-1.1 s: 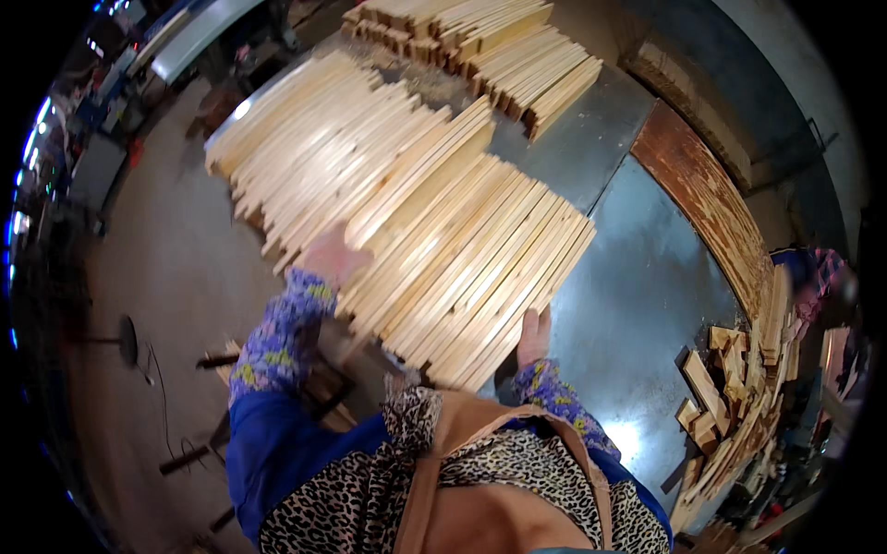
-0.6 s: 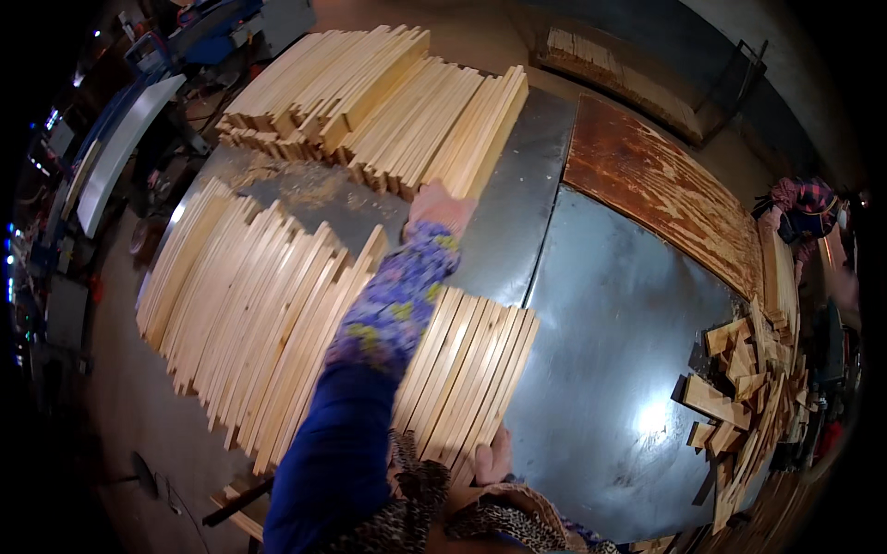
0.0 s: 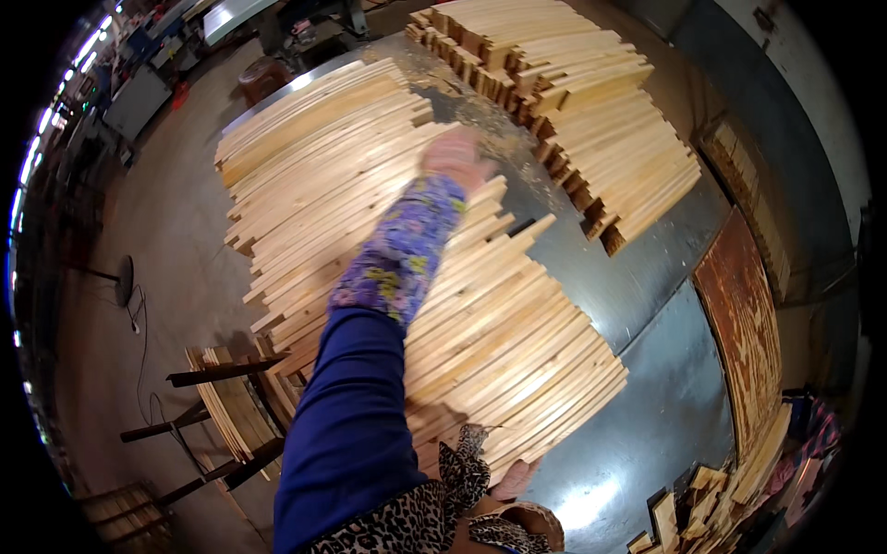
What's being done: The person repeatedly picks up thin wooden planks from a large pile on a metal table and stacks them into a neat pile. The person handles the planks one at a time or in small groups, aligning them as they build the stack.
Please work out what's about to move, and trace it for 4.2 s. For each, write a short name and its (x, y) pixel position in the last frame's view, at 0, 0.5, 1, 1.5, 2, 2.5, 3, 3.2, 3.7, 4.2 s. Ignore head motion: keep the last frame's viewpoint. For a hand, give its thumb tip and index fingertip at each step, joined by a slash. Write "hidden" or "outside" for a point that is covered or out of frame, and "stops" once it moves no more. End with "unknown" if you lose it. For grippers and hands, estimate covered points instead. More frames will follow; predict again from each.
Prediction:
long pale wooden plank: (312, 127) (321, 119) (353, 119) (611, 72) (645, 101) stops
thin wooden plank: hidden hidden hidden hidden hidden (663, 539) (662, 539) (646, 548) (637, 542) (614, 532)
short wooden plank: hidden hidden hidden hidden hidden outside outside outside (658, 547) (602, 543)
left hand: (492, 161)/(473, 135) (268, 153)/(244, 144) (283, 197)/(276, 186) (563, 93)/(557, 81) (529, 155)/(533, 120) (489, 363)/(511, 324) (568, 529)/(588, 511) (579, 523)/(605, 510) (572, 529)/(568, 517) (540, 539)/(532, 520)
right hand: (527, 462)/(535, 446) (531, 443)/(552, 436) (524, 466)/(546, 451) (510, 458)/(531, 442) (501, 459)/(534, 438) (527, 445)/(538, 429) (656, 501)/(648, 496) (614, 530)/(608, 525) (638, 522)/(639, 519) (556, 549)/(567, 533)

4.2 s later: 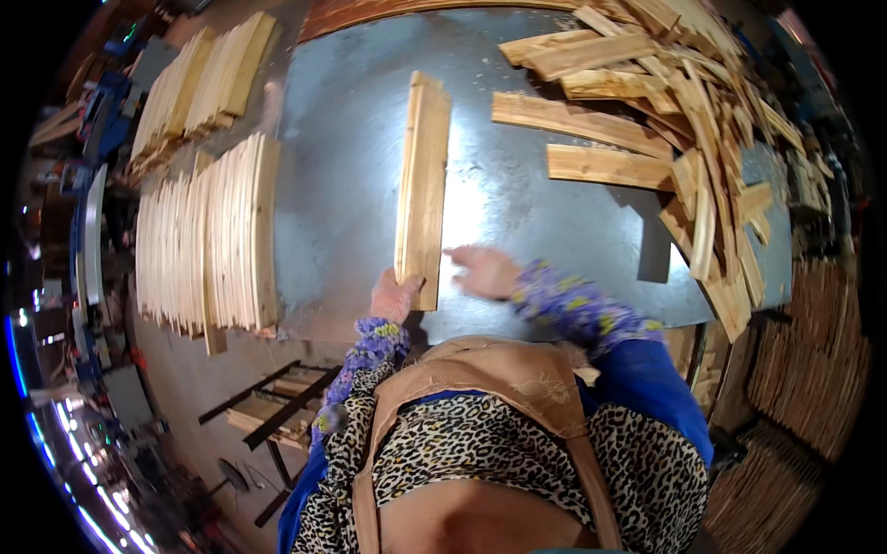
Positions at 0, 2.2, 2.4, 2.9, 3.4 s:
thin wooden plank: (413, 180) (276, 255) (270, 234) stops
left hand: (418, 276)/(402, 271) (292, 347)/(274, 342) (313, 309)/(291, 297) (510, 202)/(498, 190) (706, 116)/(675, 103)
right hand: (465, 268)/(456, 245) (289, 276)/(299, 258) (347, 291)/(361, 279) (731, 181)/(731, 171) (741, 131)/(722, 131)

